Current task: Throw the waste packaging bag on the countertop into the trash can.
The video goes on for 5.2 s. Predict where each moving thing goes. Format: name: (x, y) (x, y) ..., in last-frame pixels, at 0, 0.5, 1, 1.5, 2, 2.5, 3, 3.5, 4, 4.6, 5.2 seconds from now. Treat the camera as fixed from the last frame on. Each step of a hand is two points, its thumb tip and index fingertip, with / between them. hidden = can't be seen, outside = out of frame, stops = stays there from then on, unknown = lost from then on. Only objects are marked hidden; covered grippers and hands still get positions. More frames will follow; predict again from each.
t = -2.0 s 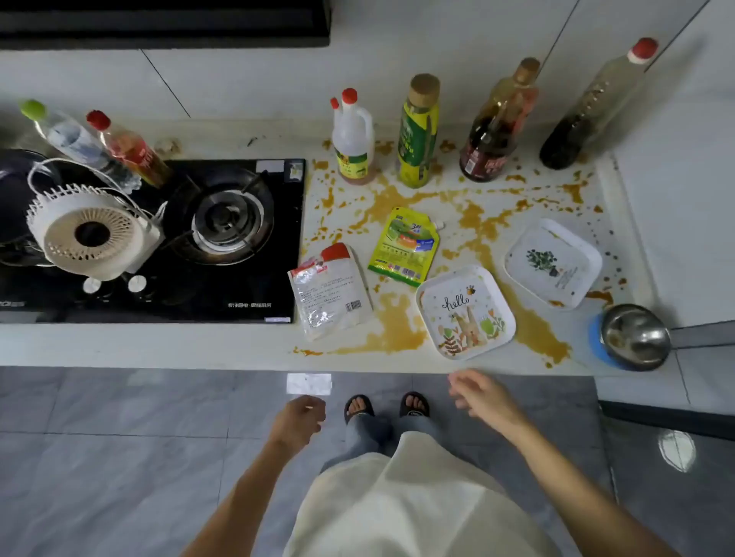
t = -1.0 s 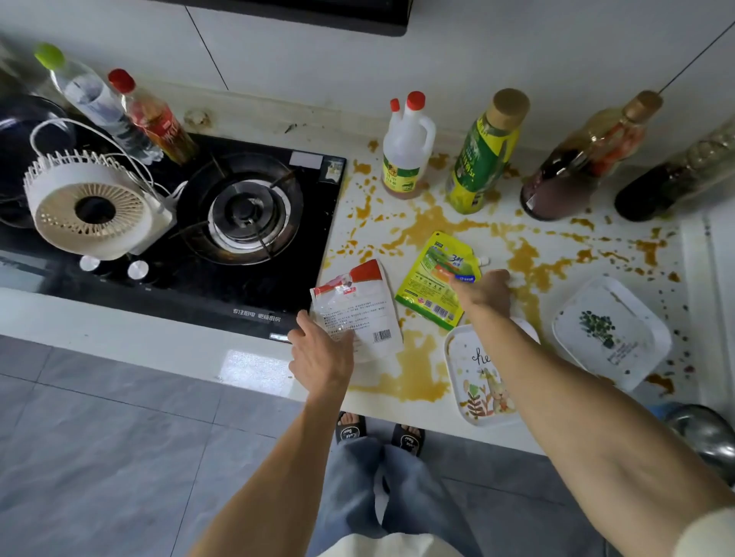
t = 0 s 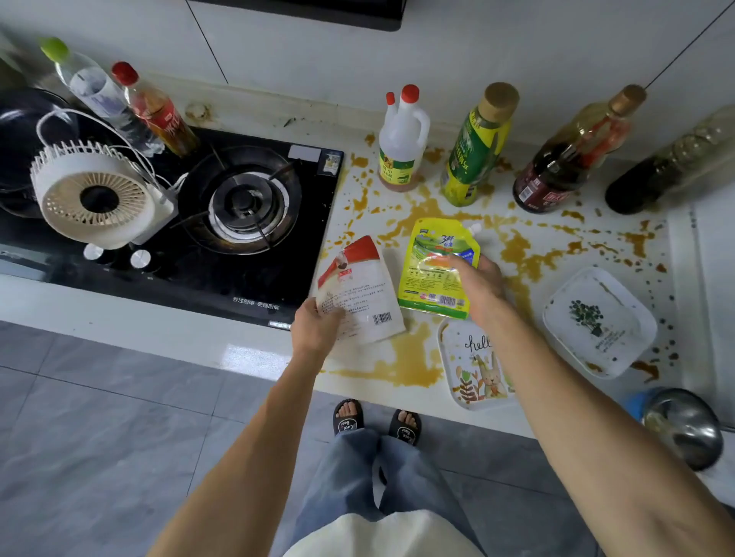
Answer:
white and red packaging bag: (359, 293) (321, 343) (261, 407) outside outside outside outside outside outside outside outside
yellow-green spout pouch: (439, 268) (454, 350) (449, 409) (320, 413) (208, 449) (163, 412) outside outside outside outside outside
left hand: (339, 311)/(334, 308) (308, 350)/(311, 348) (248, 427)/(250, 422) outside outside outside outside outside outside outside outside
right hand: (444, 258)/(446, 259) (455, 338)/(459, 331) (438, 404)/(441, 397) (292, 430)/(295, 421) (163, 488)/(159, 480) (112, 444)/(111, 442) outside outside outside outside outside

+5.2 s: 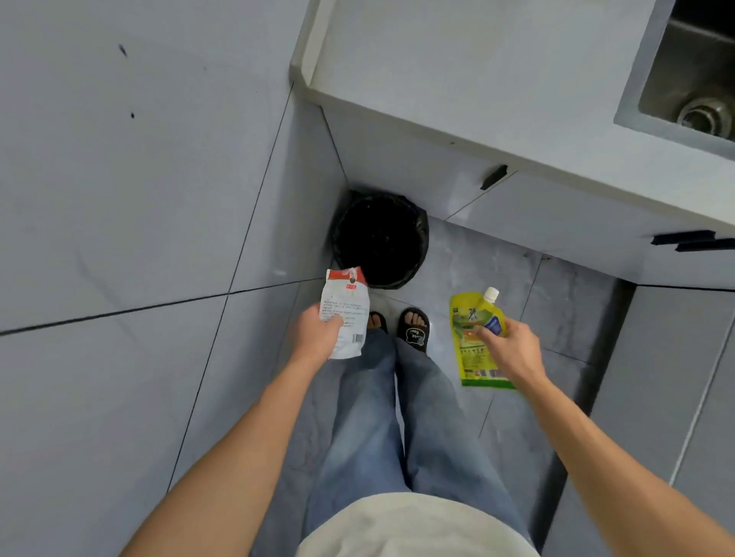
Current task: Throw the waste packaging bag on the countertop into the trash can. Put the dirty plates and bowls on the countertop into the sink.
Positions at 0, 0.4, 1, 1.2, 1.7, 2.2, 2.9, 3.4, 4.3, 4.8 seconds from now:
white and red packaging bag: (345, 311) (356, 264) (371, 245) (371, 245) (371, 245) (371, 245) hidden hidden hidden hidden
yellow-green spout pouch: (481, 339) (414, 269) (393, 252) (393, 252) (393, 252) (393, 252) hidden hidden hidden hidden
left hand: (335, 322)/(341, 314) (353, 265)/(358, 260) (353, 282)/(355, 278) (346, 316)/(349, 310) (331, 394)/(337, 395) (317, 390)/(321, 397) (497, 543)/(485, 535) outside outside outside
right hand: (474, 330)/(477, 334) (411, 257)/(409, 263) (422, 268)/(422, 261) (446, 300)/(440, 292) (514, 400)/(507, 393) (513, 519)/(508, 507) outside outside outside outside

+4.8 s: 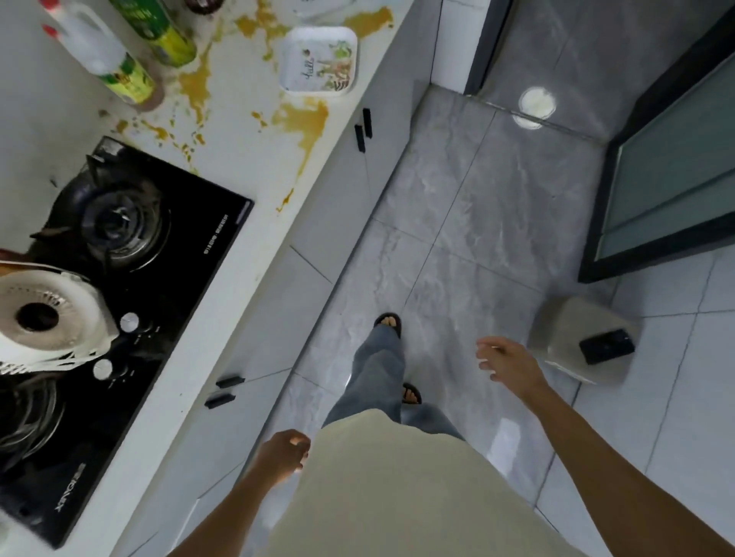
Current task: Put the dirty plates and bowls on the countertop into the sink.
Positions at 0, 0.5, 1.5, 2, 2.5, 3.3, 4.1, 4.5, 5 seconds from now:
square hello rabbit plate: (318, 60) (318, 60) (318, 60) (318, 60) (318, 60) (318, 61) (282, 10) outside outside
square plate with green plant print: (322, 6) (322, 6) (322, 6) (322, 6) (322, 6) (320, 5) outside outside hidden
left hand: (301, 443)/(309, 451) (364, 272)/(367, 280) (376, 213)/(380, 222) (379, 118)/(387, 118) (362, 102)/(367, 102) (324, 92)/(318, 107) (272, 46)/(284, 58) outside/(300, 2) outside/(322, 3)
right hand: (481, 349)/(478, 350) (532, 343)/(524, 344) (496, 91)/(492, 93) (516, 89)/(510, 97) outside outside outside outside outside

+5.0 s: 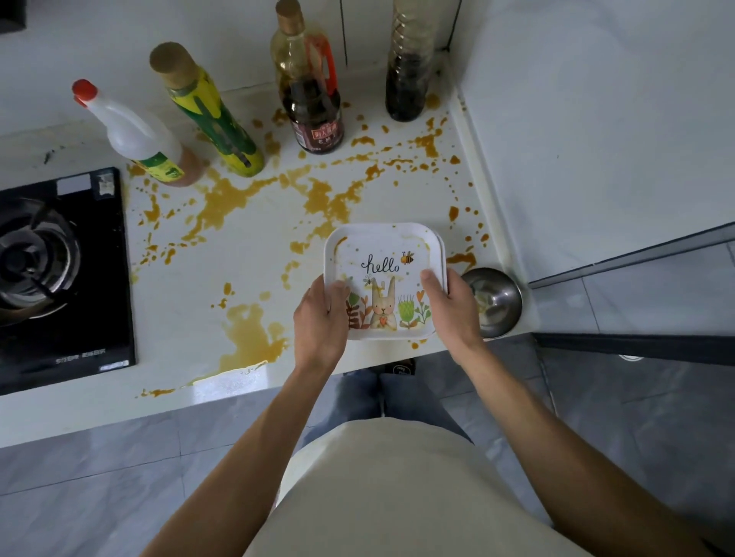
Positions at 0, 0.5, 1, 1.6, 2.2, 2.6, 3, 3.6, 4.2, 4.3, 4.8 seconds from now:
square hello rabbit plate: (384, 280) (487, 332) (538, 376) (489, 348) (411, 337) (304, 374) (173, 491) (80, 504) outside outside outside
steel bowl with blue outside: (491, 302) (489, 301) (486, 300) (366, 319) (263, 397) (244, 556) outside outside outside outside outside
left hand: (335, 282)/(338, 302) (412, 288)/(415, 291) (460, 302)/(454, 294) (339, 338)/(347, 334) (266, 418)/(267, 407) outside outside outside outside outside outside
right hand: (426, 271)/(419, 278) (537, 335)/(520, 330) (588, 394)/(571, 386) (536, 357)/(517, 358) (445, 319)/(437, 331) (316, 343)/(319, 348) (169, 450)/(182, 452) (65, 478)/(82, 481) outside outside outside

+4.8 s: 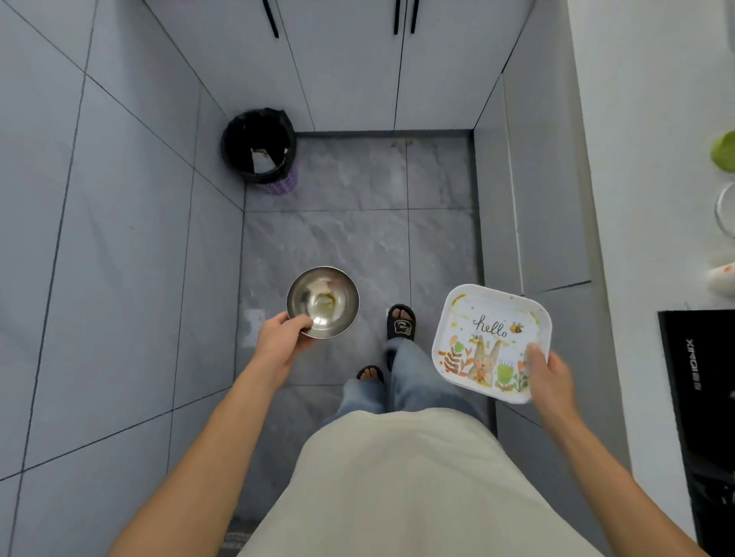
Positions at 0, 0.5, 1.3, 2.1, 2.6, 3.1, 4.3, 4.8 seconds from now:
square hello rabbit plate: (491, 342) (475, 209) (439, 65) outside outside outside outside outside
steel bowl with blue outside: (323, 302) (318, 214) (298, 45) outside outside outside outside outside
left hand: (310, 325)/(310, 323) (306, 236)/(305, 236) (285, 63)/(287, 64) outside outside outside outside outside
right hand: (533, 349)/(517, 354) (513, 202)/(499, 208) (472, 50)/(459, 59) outside outside outside outside outside

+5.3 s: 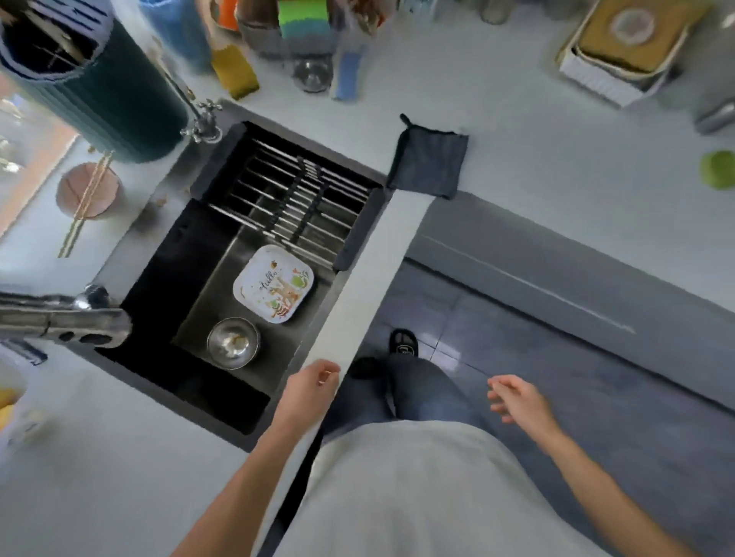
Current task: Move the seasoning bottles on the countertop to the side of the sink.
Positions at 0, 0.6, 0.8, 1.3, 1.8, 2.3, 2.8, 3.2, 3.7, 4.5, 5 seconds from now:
left hand: (333, 377)/(342, 374) (519, 370)/(519, 381) (531, 376)/(529, 382) (632, 362)/(623, 371) outside outside outside outside outside outside outside
right hand: (497, 385)/(491, 388) outside outside outside outside outside outside outside outside outside outside

